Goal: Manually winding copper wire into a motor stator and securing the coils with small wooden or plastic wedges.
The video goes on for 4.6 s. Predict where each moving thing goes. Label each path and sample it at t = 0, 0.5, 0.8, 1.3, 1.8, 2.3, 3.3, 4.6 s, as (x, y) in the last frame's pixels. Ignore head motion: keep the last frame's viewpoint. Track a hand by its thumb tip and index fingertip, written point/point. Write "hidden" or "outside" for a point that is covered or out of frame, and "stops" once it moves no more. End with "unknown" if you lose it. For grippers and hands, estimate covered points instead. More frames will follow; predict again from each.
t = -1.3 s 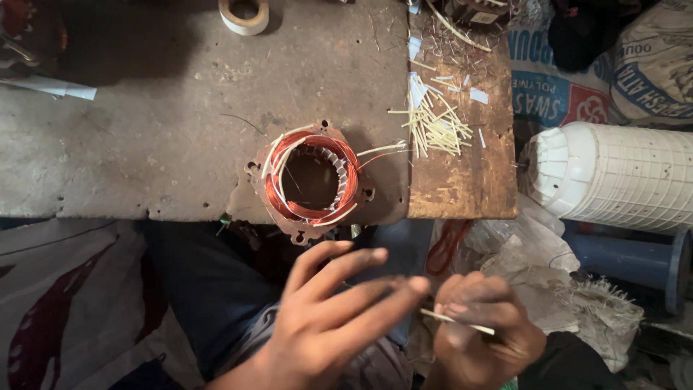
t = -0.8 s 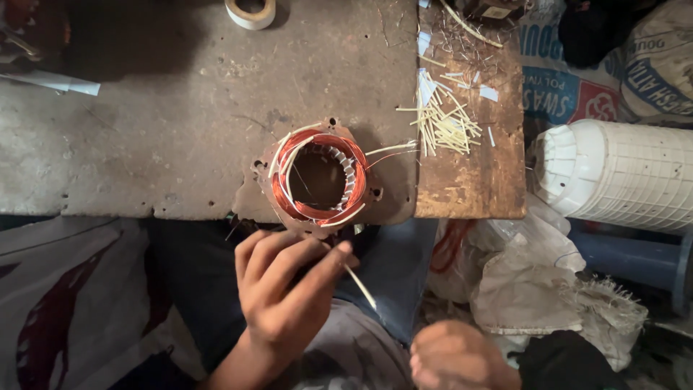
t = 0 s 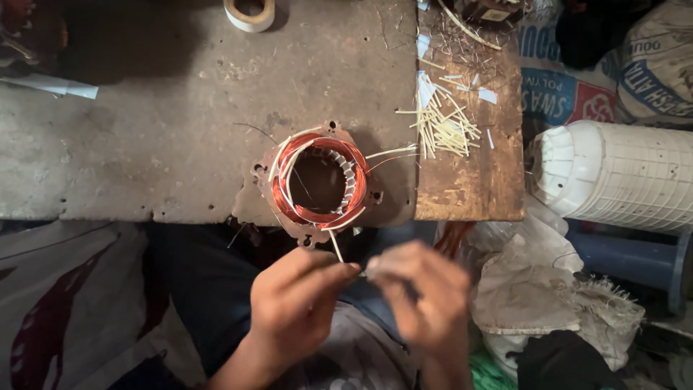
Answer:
thin cream insulating sleeve: hidden hidden hidden hidden (519, 366) (516, 367) (412, 290) (320, 237)
left hand: (339, 277)/(351, 261) (337, 271)/(350, 262) (327, 222)/(312, 198) (377, 301)/(387, 284) (438, 349)/(451, 331) (443, 361)/(453, 329) (377, 298)/(389, 263) (284, 245)/(270, 210)
right hand: (370, 274)/(371, 265) (364, 292)/(361, 289) (446, 153)/(449, 142) (490, 161)/(491, 162) (508, 386)/(532, 360) outside/(533, 360) (407, 293)/(414, 282) (361, 221)/(376, 200)

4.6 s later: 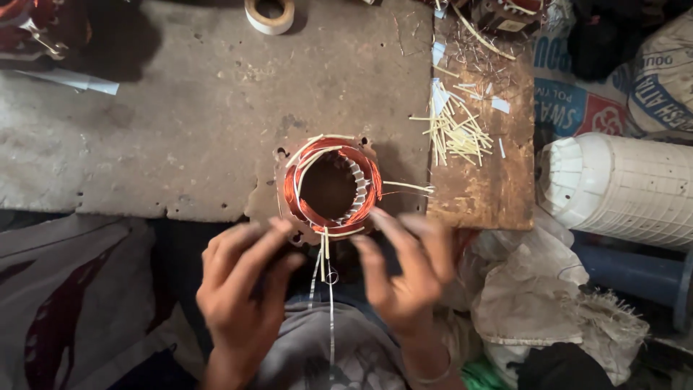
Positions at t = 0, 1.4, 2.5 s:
left hand: (291, 250)/(278, 215) (362, 264)/(383, 228) (366, 259)/(382, 226)
right hand: (368, 228)/(384, 207) (389, 267)/(388, 261) (390, 276)/(393, 268)

